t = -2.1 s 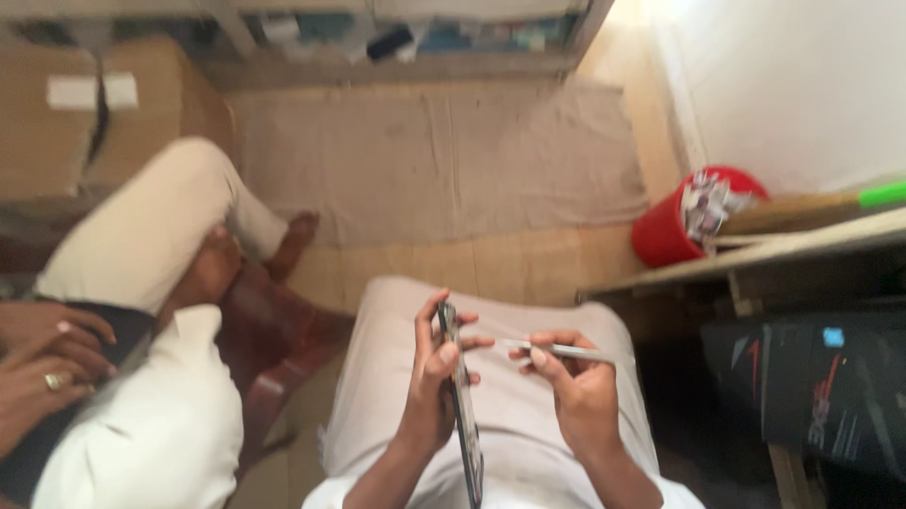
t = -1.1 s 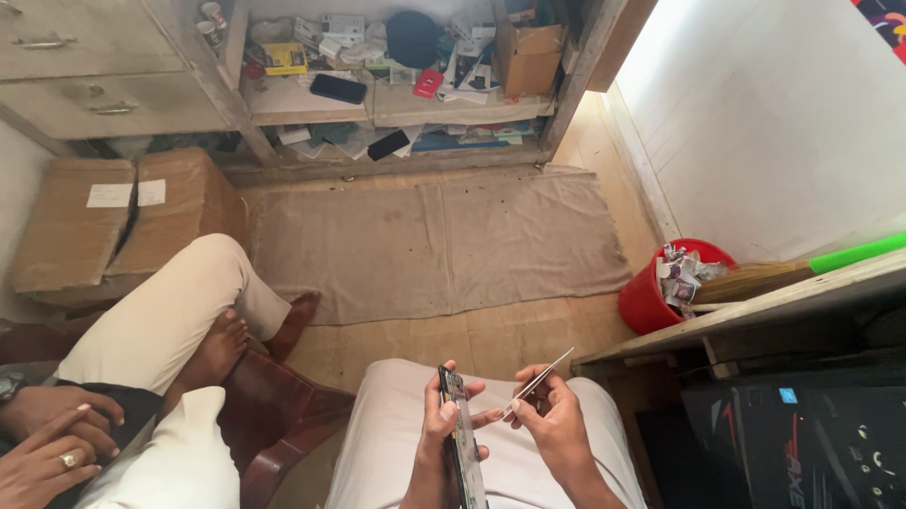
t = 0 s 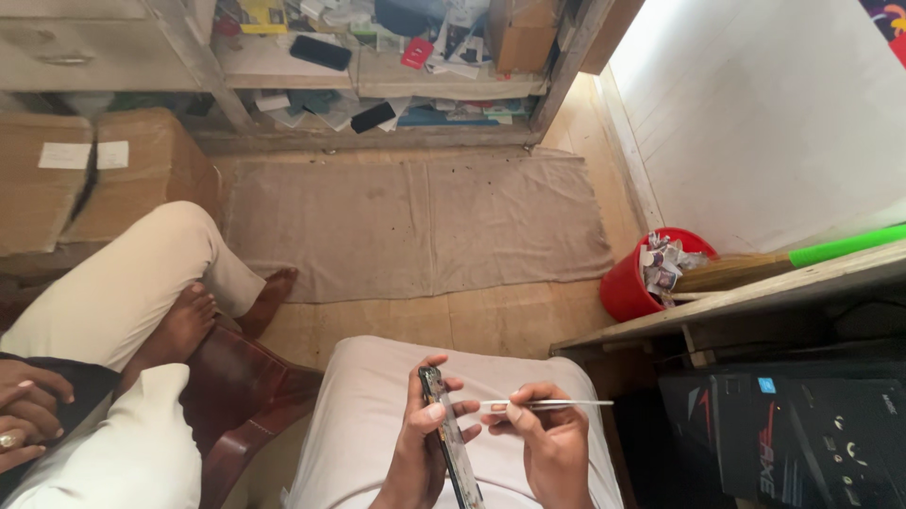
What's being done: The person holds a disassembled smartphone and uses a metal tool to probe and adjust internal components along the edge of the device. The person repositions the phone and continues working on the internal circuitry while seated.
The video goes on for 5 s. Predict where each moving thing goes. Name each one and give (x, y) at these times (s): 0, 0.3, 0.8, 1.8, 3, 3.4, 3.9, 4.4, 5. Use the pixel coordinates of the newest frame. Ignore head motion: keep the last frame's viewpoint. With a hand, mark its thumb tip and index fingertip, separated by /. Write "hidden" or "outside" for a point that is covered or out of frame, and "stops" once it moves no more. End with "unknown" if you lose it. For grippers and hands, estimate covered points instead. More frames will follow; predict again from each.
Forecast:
disassembled black smartphone: (452, 445) (454, 448) (456, 444) (457, 439) (461, 453) (464, 467) (471, 469) (485, 461) (483, 462)
metal tweezers: (548, 403) (548, 414) (531, 421) (533, 420) (562, 421) (556, 428) (557, 434) (573, 442) (563, 457)
left hand: (437, 410)/(437, 357) (444, 409)/(450, 369) (445, 401)/(452, 377) (448, 406)/(448, 366) (457, 418)/(459, 376) (455, 427)/(442, 370) (458, 413)/(442, 351) (478, 405)/(460, 347) (469, 402)/(457, 356)
right hand: (509, 395)/(511, 386) (513, 406)/(515, 398) (494, 416)/(496, 407) (495, 415)/(499, 411) (523, 412)/(527, 406) (521, 423)/(524, 417) (514, 437)/(523, 426) (530, 436)/(542, 425) (514, 446)/(529, 436)

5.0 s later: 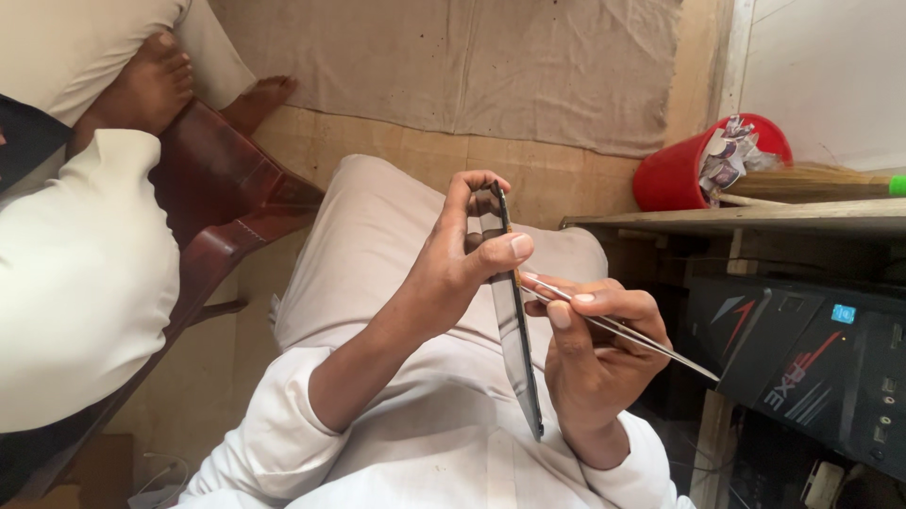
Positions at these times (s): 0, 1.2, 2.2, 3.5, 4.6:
metal tweezers: (619, 328) (602, 340) (597, 333) (594, 325) (604, 320)
left hand: (519, 242)/(503, 187) (508, 242)/(494, 195) (512, 245)/(506, 210) (506, 239)/(511, 218) (515, 239)/(506, 206)
right hand: (558, 303)/(582, 296) (541, 306)/(565, 304) (544, 303)/(566, 300) (541, 297)/(563, 295) (550, 293)/(572, 290)

